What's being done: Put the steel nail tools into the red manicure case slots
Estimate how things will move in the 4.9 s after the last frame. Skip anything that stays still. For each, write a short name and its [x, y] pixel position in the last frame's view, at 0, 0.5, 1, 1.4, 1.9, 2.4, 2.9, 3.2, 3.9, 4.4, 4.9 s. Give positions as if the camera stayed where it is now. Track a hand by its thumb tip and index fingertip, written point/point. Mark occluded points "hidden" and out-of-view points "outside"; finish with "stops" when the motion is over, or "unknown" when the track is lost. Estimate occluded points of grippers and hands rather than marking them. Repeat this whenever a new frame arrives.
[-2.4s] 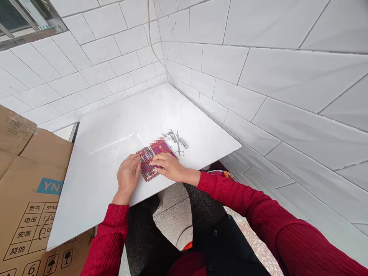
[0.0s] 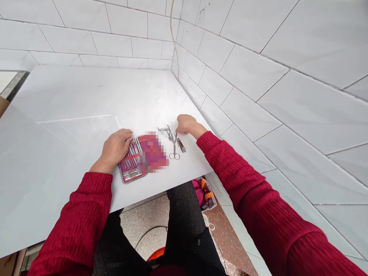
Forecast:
slim steel pick: [176, 134] [178, 136] [177, 134] [176, 132] [176, 130] [154, 144] [155, 143] [156, 144] [156, 148] [158, 150] hidden

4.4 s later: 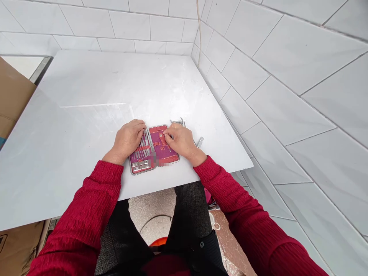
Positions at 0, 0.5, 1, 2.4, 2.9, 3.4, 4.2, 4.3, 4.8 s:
thin steel cuticle tool: [192, 137] [192, 137] [190, 133] [168, 138] [168, 137] [168, 139] [167, 141] [169, 141] hidden
right hand: [167, 135]/[164, 141] [192, 123]/[191, 128] [196, 134]/[192, 135] [167, 134]/[164, 127] [167, 135]/[163, 132] [167, 133]/[163, 133] [167, 135]/[164, 138] [170, 131]/[167, 133] [185, 123]/[186, 128]

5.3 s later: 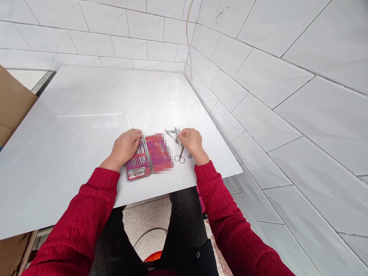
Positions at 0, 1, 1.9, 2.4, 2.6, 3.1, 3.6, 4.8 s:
steel cuticle nipper: [173, 135] [173, 135] hidden hidden hidden hidden [172, 136] [158, 130]
flat steel tweezers: [178, 140] [164, 144] stops
left hand: [138, 138]/[144, 139] [138, 138]/[145, 139] [139, 138]/[145, 139] [138, 138]/[145, 139] [138, 139]/[146, 140] [138, 138]/[145, 140] [138, 138]/[145, 141] [156, 143]/[157, 146]
right hand: [181, 137]/[179, 140] [162, 142]/[166, 145] [161, 140]/[158, 140] [163, 146]/[160, 134] [164, 156]/[158, 135] [167, 146]/[164, 132] [177, 133]/[180, 136] [163, 131]/[160, 121]

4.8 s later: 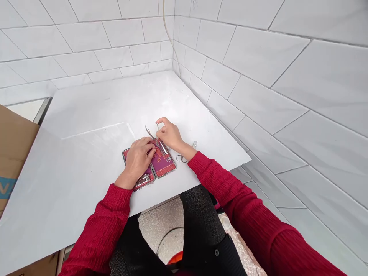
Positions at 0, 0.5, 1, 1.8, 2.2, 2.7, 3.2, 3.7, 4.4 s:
steel cuticle nipper: [154, 135] [156, 139] [155, 145] [156, 151] stops
small slanted steel clipper: hidden hidden hidden [168, 132] [169, 133] [168, 135] [169, 135] [158, 138] [151, 144]
left hand: [155, 148]/[157, 150] [156, 147]/[159, 150] [149, 145]/[151, 144] [148, 146]/[150, 147] [147, 146]/[151, 147] [147, 147]/[150, 148] stops
right hand: [159, 134]/[155, 125] [157, 138]/[153, 133] [159, 141]/[155, 138] [171, 132]/[168, 132] [175, 133]/[173, 138] [174, 137]/[173, 140] [174, 137]/[174, 137] [161, 138]/[159, 137] [156, 143]/[154, 143]

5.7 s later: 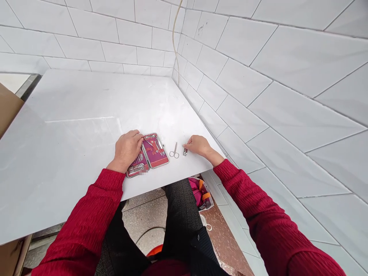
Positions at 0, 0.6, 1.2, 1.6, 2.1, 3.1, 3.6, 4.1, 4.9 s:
steel nail clipper: [186, 151] [186, 153] [181, 150] [157, 154] [148, 151] stops
left hand: [141, 138]/[143, 141] [140, 138]/[142, 143] [132, 144]/[135, 145] stops
right hand: [184, 146]/[189, 150] [186, 152]/[186, 154] [183, 152]/[184, 150] [161, 157]/[162, 156] [151, 155]/[154, 153] [169, 144]/[168, 145] [179, 155]/[178, 155] [182, 150]/[182, 152] [181, 157]/[181, 161]

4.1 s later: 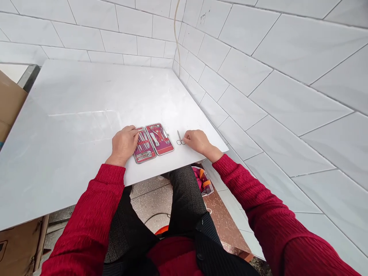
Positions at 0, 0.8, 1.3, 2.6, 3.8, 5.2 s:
small steel scissors: [180, 139] [181, 139] [168, 148] [163, 146] hidden hidden
large steel nail clipper: [144, 156] [144, 156] [144, 156] [144, 156] [143, 158] [104, 158]
left hand: [138, 133]/[140, 137] [138, 133]/[141, 136] [138, 133]/[140, 137] [131, 141]/[135, 138] [136, 167]/[139, 160] [135, 170]/[138, 163]
right hand: [186, 139]/[185, 141] [185, 144]/[185, 149] [174, 154]/[177, 158] [169, 150]/[171, 154] [147, 159]/[147, 156] [131, 138]/[133, 139]

